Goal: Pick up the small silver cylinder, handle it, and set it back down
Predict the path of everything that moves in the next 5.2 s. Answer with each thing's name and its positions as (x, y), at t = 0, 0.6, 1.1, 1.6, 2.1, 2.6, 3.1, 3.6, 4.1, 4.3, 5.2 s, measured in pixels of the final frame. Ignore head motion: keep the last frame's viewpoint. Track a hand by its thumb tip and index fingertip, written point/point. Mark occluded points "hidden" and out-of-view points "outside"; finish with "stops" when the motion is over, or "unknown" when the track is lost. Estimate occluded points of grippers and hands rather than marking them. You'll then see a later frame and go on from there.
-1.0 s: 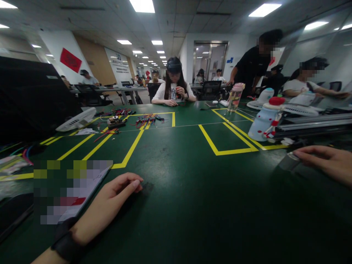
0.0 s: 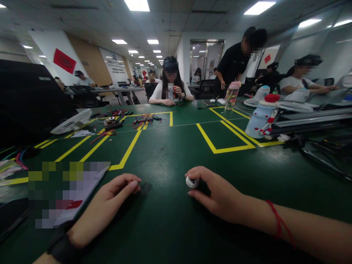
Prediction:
small silver cylinder motor: (193, 183) (192, 184) (199, 182) (273, 156) (285, 159) (285, 159) (285, 159) (285, 159) (285, 159) (283, 158) (191, 184)
left hand: (136, 183)/(140, 181) (192, 174)/(194, 179) (192, 193)/(192, 189) (131, 175)/(134, 176) (134, 179)/(135, 173) (139, 184)/(141, 182) (137, 184)/(140, 184) stops
right hand: (193, 196)/(189, 179) (192, 198)/(189, 180) (198, 193)/(196, 178) (264, 160)/(270, 149) (223, 188)/(216, 170) (275, 148)/(274, 145) (295, 150)/(297, 150) (293, 152)/(294, 152) (293, 156)/(290, 149) (285, 160)/(290, 151) (194, 195)/(191, 179)

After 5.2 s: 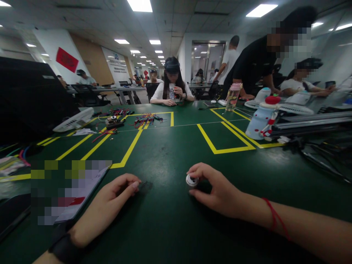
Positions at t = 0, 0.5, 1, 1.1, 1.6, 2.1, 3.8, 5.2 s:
small silver cylinder motor: (192, 183) (192, 184) (198, 181) (198, 181) (278, 160) (284, 160) (285, 161) (193, 182)
left hand: (138, 184)/(140, 184) (188, 180)/(195, 180) (189, 189)/(190, 188) (191, 192)/(191, 188) (131, 176)/(133, 176) (132, 180)/(134, 178) (133, 180)/(134, 180) (135, 180)/(137, 179)
right hand: (195, 194)/(192, 178) (191, 199)/(190, 172) (197, 192)/(194, 176) (196, 191)/(194, 175) (272, 161)/(278, 152) (201, 196)/(196, 180) (290, 160)/(294, 152) (195, 194)/(191, 177)

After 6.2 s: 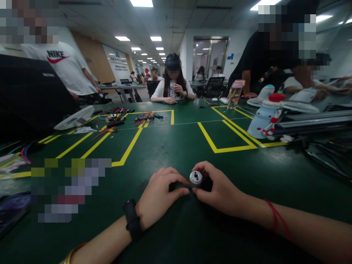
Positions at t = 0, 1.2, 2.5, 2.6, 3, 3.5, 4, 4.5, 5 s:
small silver cylinder motor: (196, 180) (285, 158) (285, 158) (285, 158) (285, 158) (285, 158) (286, 158) (193, 183) (193, 182)
left hand: (189, 190)/(191, 187) (132, 178)/(133, 176) (134, 179)/(136, 176) (134, 179)/(136, 177) (134, 178)/(136, 177) (133, 179)/(135, 177) (133, 181)/(135, 179) (134, 181)/(136, 181) (185, 179)/(192, 177)
right hand: (196, 191)/(192, 175) (195, 185)/(193, 183) (293, 151)/(293, 151) (292, 151)/(294, 149) (294, 151)/(296, 149) (293, 153)/(293, 150) (282, 158)/(292, 151) (196, 194)/(192, 176) (194, 196)/(192, 172)

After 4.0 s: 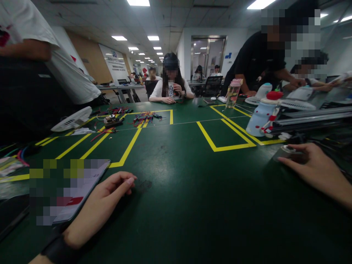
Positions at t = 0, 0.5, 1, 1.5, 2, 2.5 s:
small silver cylinder motor: (284, 155) (193, 182) (193, 181) (197, 178) (199, 177) (276, 151)
left hand: (132, 180)/(135, 179) (134, 181)/(136, 180) (185, 178)/(192, 176) (184, 177)/(185, 178) (162, 174)/(166, 174) (128, 174)/(134, 171)
right hand: (280, 155)/(289, 148) (196, 192)/(192, 175) (194, 194)/(192, 171) (198, 189)/(195, 172) (199, 187)/(197, 171) (269, 153)/(273, 142)

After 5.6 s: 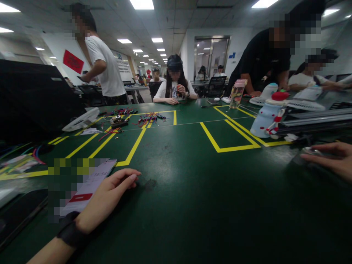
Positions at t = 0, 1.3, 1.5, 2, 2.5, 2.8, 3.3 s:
small silver cylinder motor: (304, 158) (196, 182) (197, 179) (196, 179) (196, 181) (216, 164) (308, 158)
left hand: (137, 176)/(140, 175) (199, 174)/(202, 177) (189, 167)/(191, 168) (191, 188)/(193, 185) (143, 167)/(147, 168) (137, 171)/(141, 170) (141, 173)/(143, 173)
right hand: (303, 155)/(316, 151) (196, 195)/(194, 169) (198, 191)/(194, 172) (201, 188)/(195, 170) (199, 192)/(193, 170) (216, 171)/(215, 153) (297, 159)/(309, 150)

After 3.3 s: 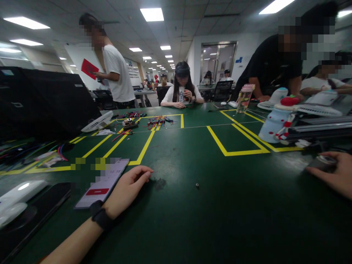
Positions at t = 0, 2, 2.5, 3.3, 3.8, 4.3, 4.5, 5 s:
small silver cylinder motor: (321, 164) (317, 165) (317, 165) (218, 178) (205, 179) stops
left hand: (152, 172)/(154, 172) (148, 171)/(150, 168) (147, 171)/(150, 168) (148, 171)/(151, 169) (150, 173)/(153, 170) (203, 173)/(208, 175) (199, 169)/(203, 172) (197, 189)/(197, 187)

